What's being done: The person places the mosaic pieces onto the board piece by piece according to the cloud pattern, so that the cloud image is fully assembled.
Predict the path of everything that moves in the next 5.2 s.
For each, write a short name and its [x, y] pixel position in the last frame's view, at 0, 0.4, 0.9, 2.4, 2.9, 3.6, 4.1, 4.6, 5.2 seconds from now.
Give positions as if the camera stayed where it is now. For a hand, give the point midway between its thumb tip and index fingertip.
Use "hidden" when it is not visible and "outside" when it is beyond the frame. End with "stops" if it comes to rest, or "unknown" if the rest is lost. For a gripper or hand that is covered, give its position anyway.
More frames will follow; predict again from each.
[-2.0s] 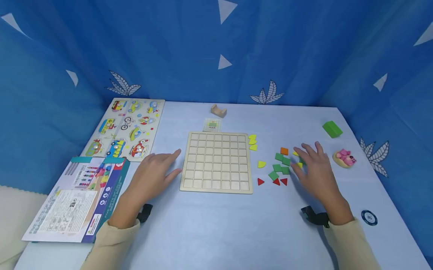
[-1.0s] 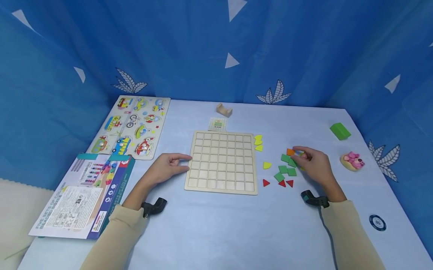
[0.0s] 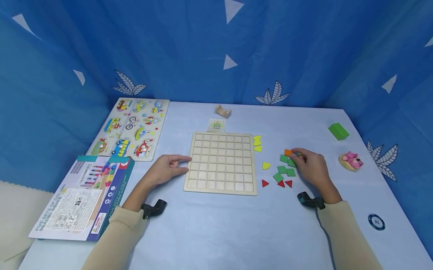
orange square tile: [288, 152] [284, 151] [266, 146] [222, 145] stops
right hand: [294, 154] [288, 152] [269, 147] [223, 144] [223, 144] [231, 140] [267, 149] [305, 156] [310, 170]

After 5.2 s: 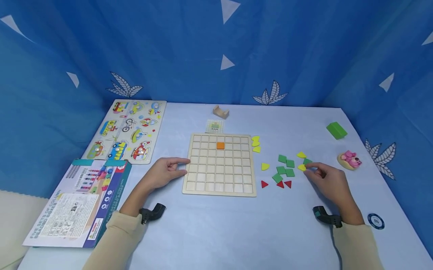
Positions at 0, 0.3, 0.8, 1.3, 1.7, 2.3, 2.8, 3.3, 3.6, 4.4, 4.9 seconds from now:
yellow quarter-circle tile: [302, 168] [301, 168] [301, 168] [300, 169] [300, 169] [301, 172] [301, 172] [291, 169] [279, 165] [244, 154] [233, 148]
right hand: [309, 170] [308, 171] [307, 170] [303, 170] [301, 170] [303, 174] [304, 174] [293, 171] [280, 168] [243, 156] [232, 150]

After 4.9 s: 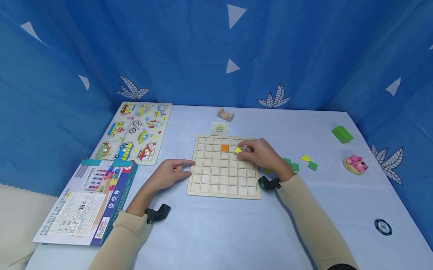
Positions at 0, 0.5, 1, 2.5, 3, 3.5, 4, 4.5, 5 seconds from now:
right hand: [237, 152] [232, 149] [231, 148] [261, 150] [298, 153] [313, 160] [307, 162] [304, 159] [299, 156]

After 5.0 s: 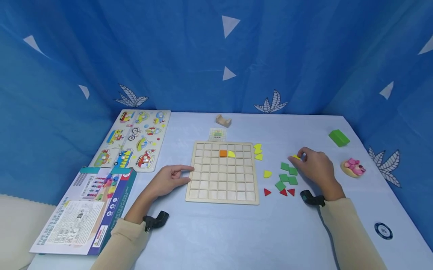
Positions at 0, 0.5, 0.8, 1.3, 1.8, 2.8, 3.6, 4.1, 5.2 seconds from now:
yellow quarter-circle tile: [296, 157] [293, 157] [294, 157] [294, 158] [287, 158] [251, 159] [239, 161] stops
right hand: [297, 160] [293, 160] [296, 160] [297, 161] [289, 161] [251, 162] [239, 163] [239, 162] [267, 164]

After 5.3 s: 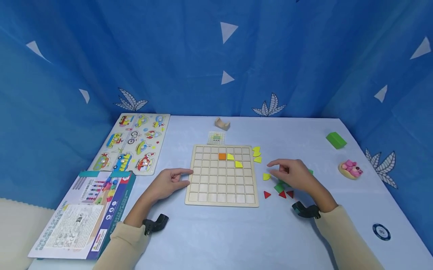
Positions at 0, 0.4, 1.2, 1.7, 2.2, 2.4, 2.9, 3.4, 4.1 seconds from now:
yellow quarter-circle tile: [267, 177] [267, 177] [266, 176] [266, 176] [265, 177] [264, 175] [252, 174] [242, 172] [239, 171]
right hand: [269, 172] [271, 183] [269, 180] [267, 179] [267, 180] [266, 179] [252, 176] [242, 175] [239, 174]

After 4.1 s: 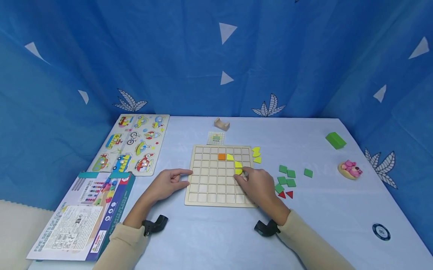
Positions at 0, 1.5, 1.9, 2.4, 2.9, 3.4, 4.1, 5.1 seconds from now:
yellow quarter-circle tile: [257, 160] [257, 160] [257, 160] [257, 160] [257, 159] [257, 159] [230, 157] [214, 156]
right hand: [239, 174] [240, 173] [257, 160] [261, 160] [260, 162] [259, 161] [231, 158] [214, 157]

